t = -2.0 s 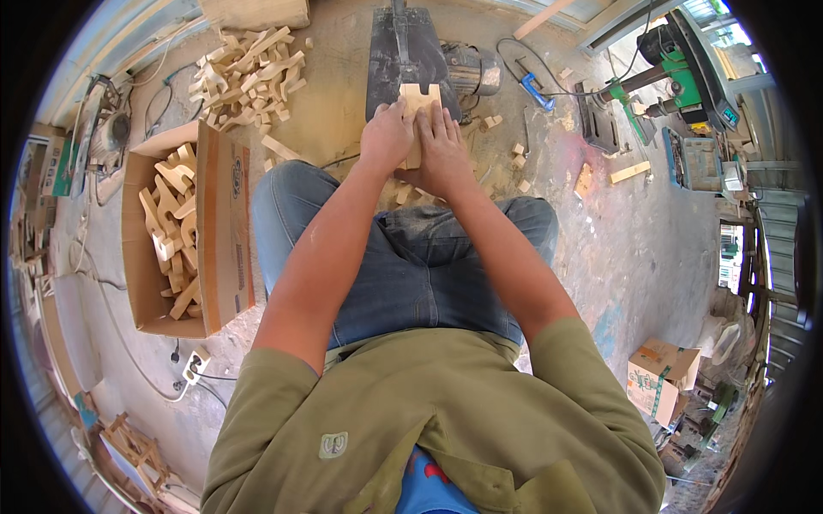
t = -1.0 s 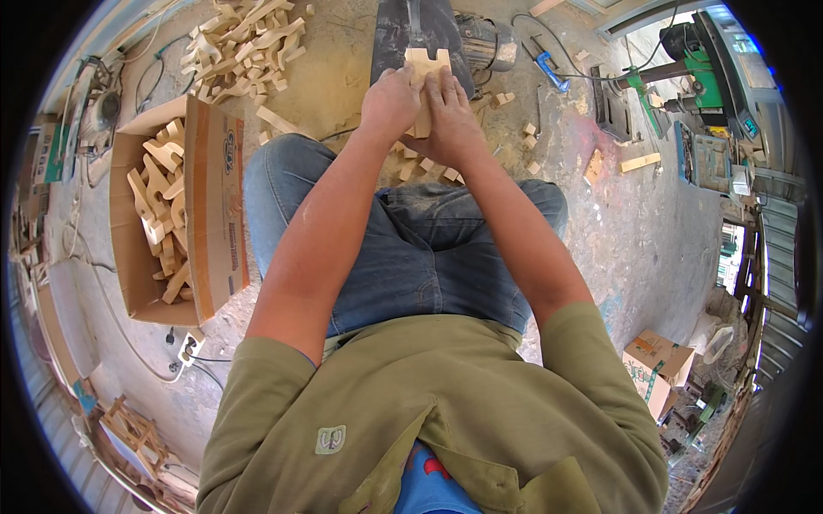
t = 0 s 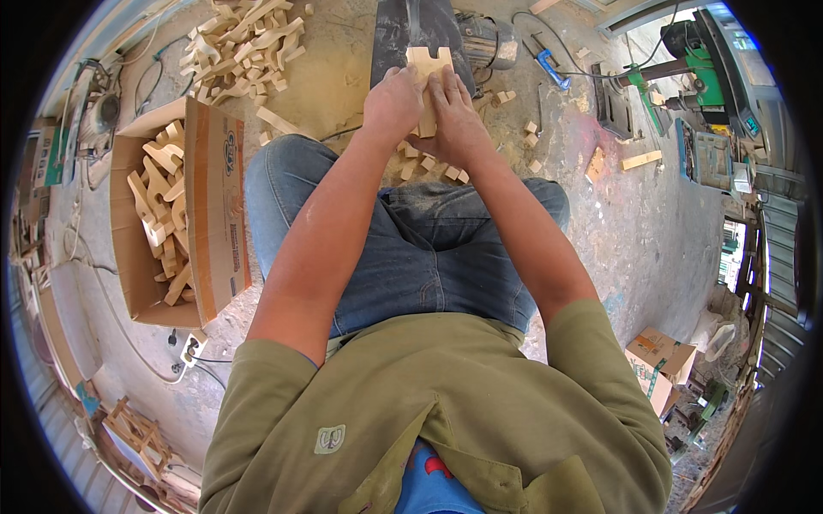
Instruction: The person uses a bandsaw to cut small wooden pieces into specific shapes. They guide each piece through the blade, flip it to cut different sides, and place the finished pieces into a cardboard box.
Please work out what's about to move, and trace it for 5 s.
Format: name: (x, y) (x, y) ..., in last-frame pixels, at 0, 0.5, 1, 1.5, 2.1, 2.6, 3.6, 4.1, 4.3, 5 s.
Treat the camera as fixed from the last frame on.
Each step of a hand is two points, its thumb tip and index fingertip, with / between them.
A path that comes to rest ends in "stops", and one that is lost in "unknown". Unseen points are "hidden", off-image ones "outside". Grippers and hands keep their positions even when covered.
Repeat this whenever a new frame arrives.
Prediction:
left hand: (420, 81)/(411, 70) (419, 83)/(410, 70) (417, 82)/(409, 69) (415, 87)/(409, 73) (414, 84)/(407, 71) (405, 88)/(406, 70) (415, 80)/(402, 68) stops

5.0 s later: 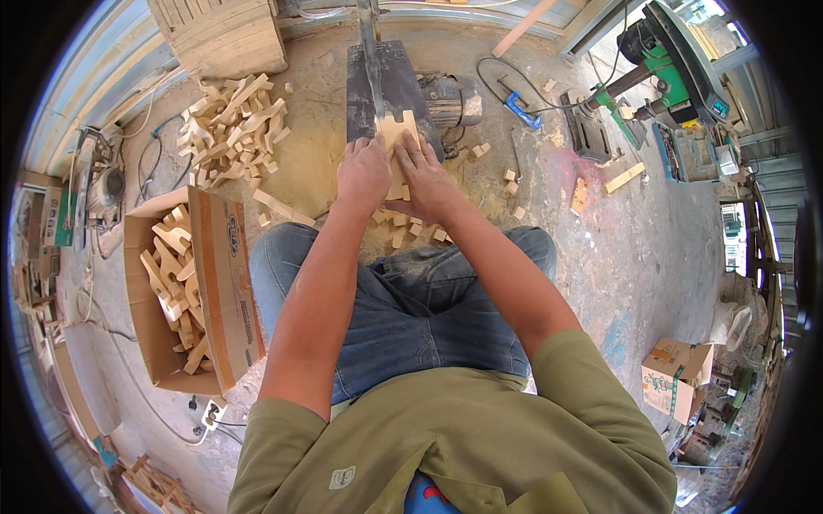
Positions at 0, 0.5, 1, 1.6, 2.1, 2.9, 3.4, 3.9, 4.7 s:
right hand: (384, 207)/(400, 143) (382, 206)/(399, 142) (386, 204)/(400, 142) (386, 200)/(397, 139) (386, 199)/(398, 136) (386, 196)/(397, 134) (386, 194)/(396, 133) stops

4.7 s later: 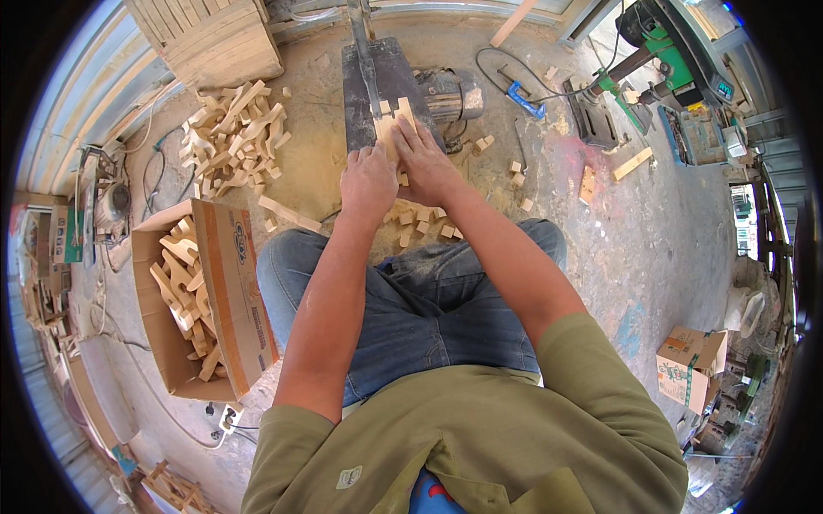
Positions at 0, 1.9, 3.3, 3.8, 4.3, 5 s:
left hand: (392, 163)/(380, 145) (392, 157)/(379, 139) (395, 158)/(365, 108) (397, 161)/(370, 112) (393, 171)/(365, 113) (394, 168)/(365, 108)

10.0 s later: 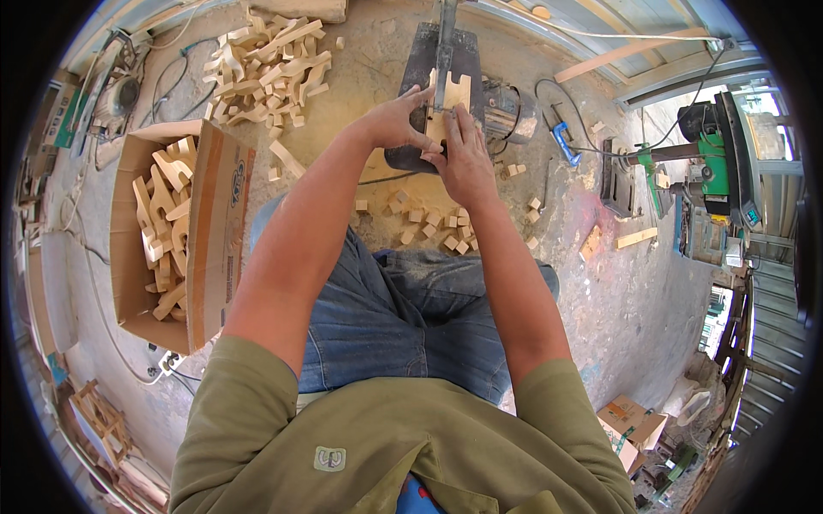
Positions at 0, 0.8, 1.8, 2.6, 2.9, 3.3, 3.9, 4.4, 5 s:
notched wooden block: (445, 108) (445, 107) (446, 106) (449, 104) (449, 111) (448, 113) (447, 123) (446, 124) (442, 128)
left hand: (437, 151)/(426, 88) (436, 149)/(429, 85) (436, 146)/(427, 85) (433, 142)/(431, 82) (431, 143)/(417, 87) (438, 142)/(419, 133) (421, 134)/(416, 131) (416, 131)/(414, 125) (417, 129)/(415, 116)
right hand: (425, 154)/(452, 111) (425, 151)/(451, 108) (424, 148)/(452, 106) (420, 145)/(452, 107) (428, 155)/(454, 105) (458, 161)/(450, 110) (457, 142)/(447, 112) (458, 140)/(445, 107) (450, 144)/(449, 112)

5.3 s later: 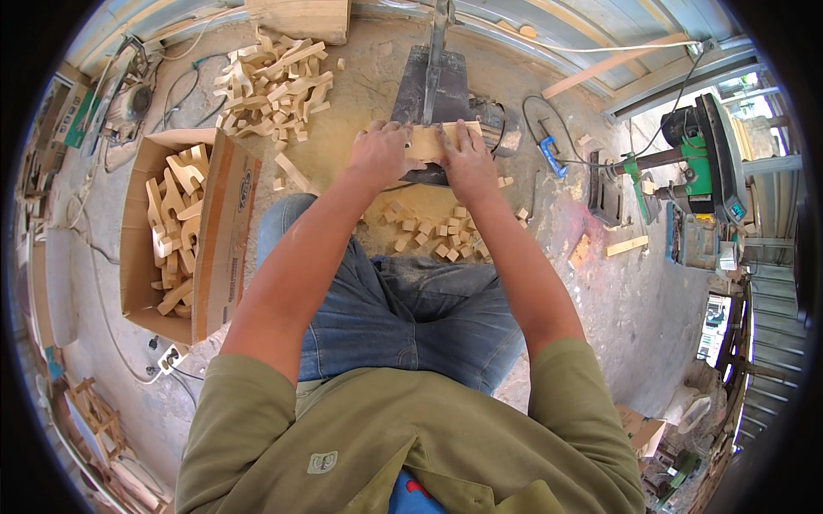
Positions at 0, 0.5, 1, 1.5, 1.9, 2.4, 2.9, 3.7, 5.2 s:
notched wooden block: (432, 141) (426, 144) (425, 144) (423, 144) (421, 140) (418, 137) (422, 130) (423, 149) (415, 143)
left hand: (420, 165)/(409, 124) (408, 163)/(409, 122) (401, 159)/(409, 120) (404, 158)/(407, 121) (415, 161)/(408, 115) (414, 158)/(411, 115) (412, 155)/(417, 112) (411, 165)/(410, 117) (393, 163)/(411, 111)
right hand: (439, 159)/(439, 128) (439, 164)/(437, 129) (433, 167)/(438, 130) (421, 166)/(438, 134) (412, 164)/(437, 135) (410, 160)/(436, 134) (403, 154)/(437, 133) (435, 186)/(443, 152) (418, 178)/(434, 148)

